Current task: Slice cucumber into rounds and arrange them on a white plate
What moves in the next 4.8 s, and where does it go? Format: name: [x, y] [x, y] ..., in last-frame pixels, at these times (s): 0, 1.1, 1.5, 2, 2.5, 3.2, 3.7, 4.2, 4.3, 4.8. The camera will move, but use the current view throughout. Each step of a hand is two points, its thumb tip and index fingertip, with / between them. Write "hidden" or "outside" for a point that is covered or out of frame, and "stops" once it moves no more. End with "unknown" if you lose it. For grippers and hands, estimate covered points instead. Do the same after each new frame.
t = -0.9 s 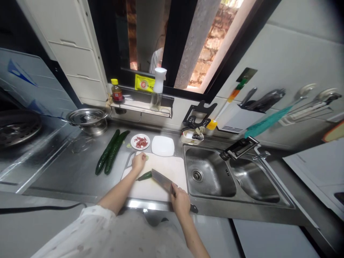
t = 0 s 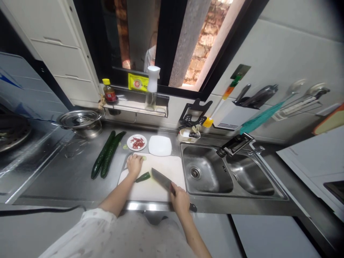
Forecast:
cleaver with black handle: [166, 183] [156, 175] [153, 175] [151, 174] [151, 174] [150, 173] [153, 182] [150, 173] [150, 174] [151, 176]
left hand: [142, 158]/[142, 158] [145, 177]/[147, 173] stops
right hand: [173, 192]/[172, 182] [160, 182]/[160, 184] [158, 183]/[157, 183] [156, 183]/[155, 183] [156, 184]/[155, 183] [155, 182]/[154, 181] [158, 192]/[157, 190] [155, 184]/[153, 182] stops

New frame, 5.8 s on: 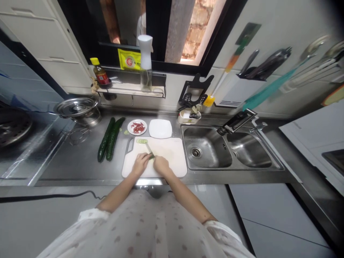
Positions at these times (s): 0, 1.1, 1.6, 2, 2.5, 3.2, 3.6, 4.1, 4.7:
cleaver with black handle: [152, 153] [153, 157] [151, 152] [153, 157] [152, 154] [153, 158] [151, 153] [155, 160] [152, 155]
right hand: [157, 161]/[155, 160] [158, 164]/[156, 163] [157, 162]/[155, 161] [159, 165]/[157, 165] [158, 162]/[156, 162] [159, 166]/[157, 166] [156, 161]/[155, 160] [160, 169]/[158, 168] [156, 163]/[155, 162]

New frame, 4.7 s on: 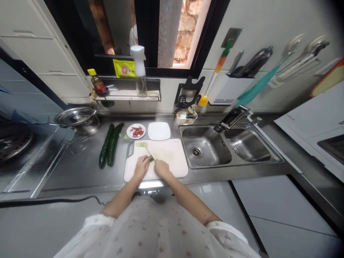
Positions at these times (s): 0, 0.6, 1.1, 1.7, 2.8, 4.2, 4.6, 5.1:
cleaver with black handle: [152, 157] [156, 164] [161, 168] [166, 161] [169, 164] stops
thin cucumber slice: hidden hidden hidden [162, 156] [151, 150] [148, 144] stops
left hand: [148, 161]/[152, 157] [149, 160]/[152, 157] [149, 160]/[151, 157] [143, 152]/[144, 148] [150, 149]/[149, 149] [145, 144]/[146, 145] [143, 145]/[143, 144] [143, 146]/[143, 145]
right hand: [157, 165]/[156, 164] [163, 172]/[161, 172] [167, 175]/[166, 175] [174, 165]/[172, 158] [177, 168]/[175, 161] stops

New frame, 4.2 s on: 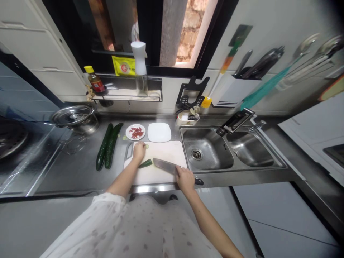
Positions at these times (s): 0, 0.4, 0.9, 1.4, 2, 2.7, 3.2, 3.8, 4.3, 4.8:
cleaver with black handle: [169, 168] [170, 168] [169, 167] [169, 168] [164, 164] [156, 161] [153, 160] [152, 160] [156, 168] [154, 165]
left hand: [144, 146]/[145, 147] [142, 147]/[143, 146] [142, 147]/[142, 147] [140, 149]/[141, 147] [141, 160]/[142, 159] [149, 165]/[150, 161] stops
right hand: [178, 174]/[176, 166] [178, 175]/[177, 166] [178, 175]/[176, 166] [178, 175]/[176, 166] [171, 170]/[170, 166] [160, 168]/[161, 171] [158, 168]/[158, 169] [158, 169]/[158, 169] [161, 176]/[160, 176] [159, 173]/[158, 173]

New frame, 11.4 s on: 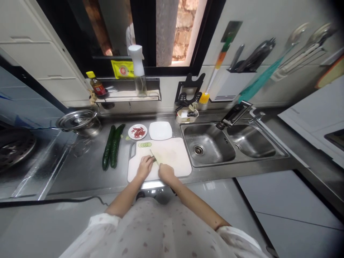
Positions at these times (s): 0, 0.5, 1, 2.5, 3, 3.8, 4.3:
cleaver with black handle: [156, 160] [158, 162] [161, 167] [172, 167] [173, 164] stops
thin cucumber slice: hidden hidden hidden [162, 162] [152, 146] stops
left hand: [152, 161]/[155, 158] [152, 161]/[155, 158] [152, 160]/[155, 158] [161, 160]/[161, 160] [152, 146]/[151, 146] [150, 144]/[150, 144] [146, 147]/[146, 145]
right hand: [162, 169]/[160, 168] [163, 172]/[162, 171] [167, 176]/[166, 175] [178, 171]/[175, 163] [182, 172]/[180, 163] stops

